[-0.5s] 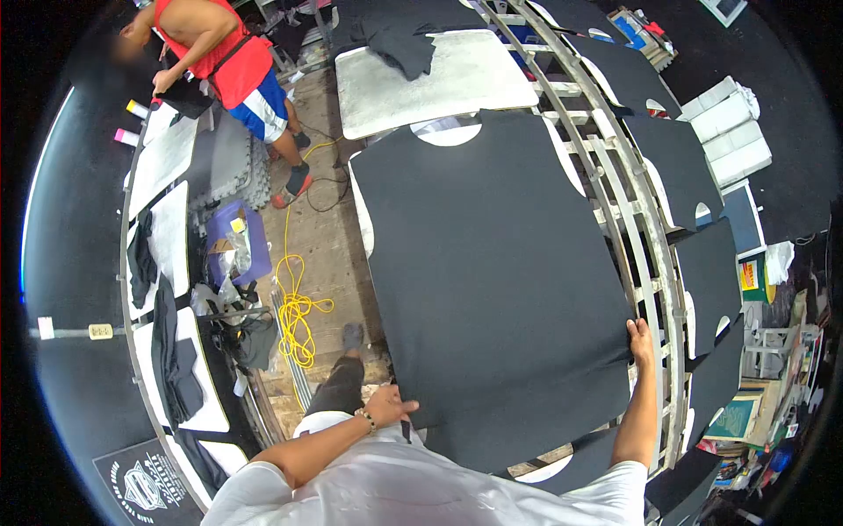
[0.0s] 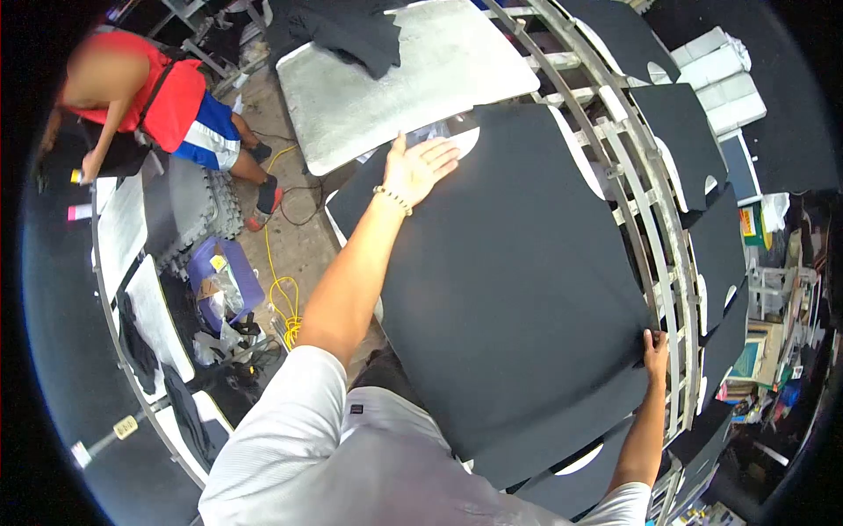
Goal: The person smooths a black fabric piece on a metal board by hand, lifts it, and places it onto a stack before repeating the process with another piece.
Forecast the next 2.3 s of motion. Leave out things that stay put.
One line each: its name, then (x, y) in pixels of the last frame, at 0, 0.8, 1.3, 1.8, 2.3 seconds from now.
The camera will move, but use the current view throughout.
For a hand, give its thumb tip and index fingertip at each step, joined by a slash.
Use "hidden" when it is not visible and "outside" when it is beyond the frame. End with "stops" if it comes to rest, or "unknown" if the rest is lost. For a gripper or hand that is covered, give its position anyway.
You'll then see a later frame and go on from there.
black fabric shirt panel: (507, 283) (499, 275) (503, 303) (508, 309) (512, 308)
left hand: (398, 128)/(445, 136) (406, 328)/(387, 349) (424, 372)/(425, 371) (424, 379)/(421, 373) (401, 363)/(398, 383)
right hand: (648, 328)/(654, 332) (638, 294)/(647, 288) (634, 270)/(639, 274) (633, 267)/(640, 260) (629, 272)/(639, 256)

